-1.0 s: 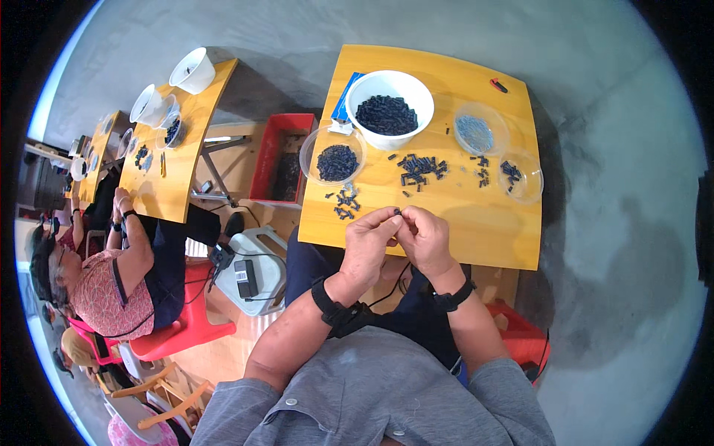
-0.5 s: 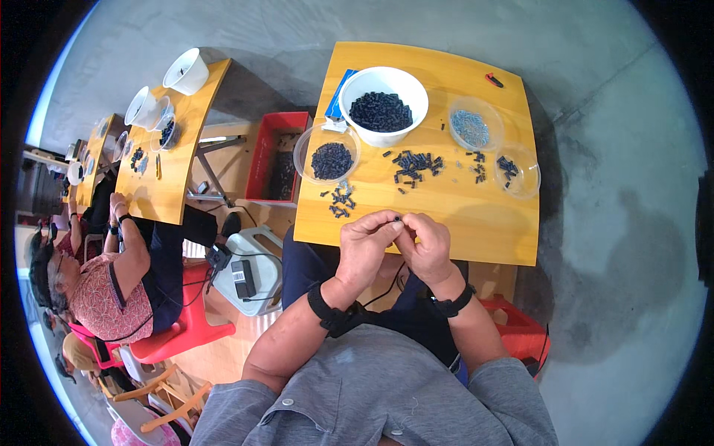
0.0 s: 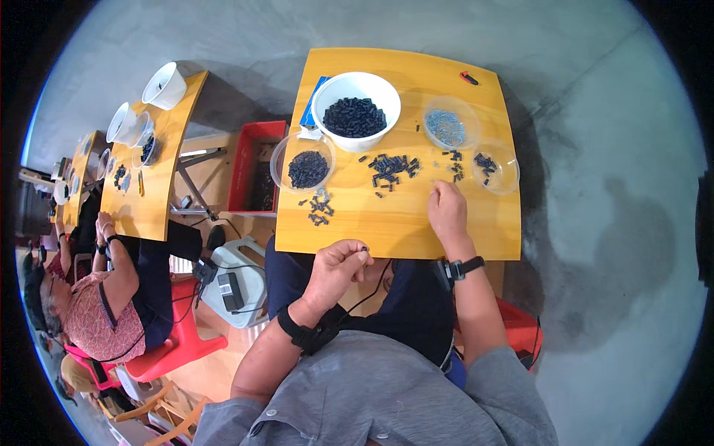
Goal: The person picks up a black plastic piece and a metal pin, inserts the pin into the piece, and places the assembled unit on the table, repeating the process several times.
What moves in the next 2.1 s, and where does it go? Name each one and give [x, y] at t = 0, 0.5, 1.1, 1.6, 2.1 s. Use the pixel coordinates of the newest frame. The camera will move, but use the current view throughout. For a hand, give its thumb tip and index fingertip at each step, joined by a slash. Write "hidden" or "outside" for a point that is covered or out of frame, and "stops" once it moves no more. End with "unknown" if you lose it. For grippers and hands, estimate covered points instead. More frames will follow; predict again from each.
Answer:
tiny metal pin: hidden hidden [421, 196] [403, 214] [402, 229]
left hand: [362, 254]/[367, 254] [364, 258]/[367, 256] [367, 257]/[371, 256] [362, 266]/[366, 261] [369, 268]/[374, 263]
right hand: [432, 192]/[433, 187] [432, 183]/[436, 180] [427, 196]/[423, 191] [407, 220]/[404, 212] [409, 236]/[402, 226]

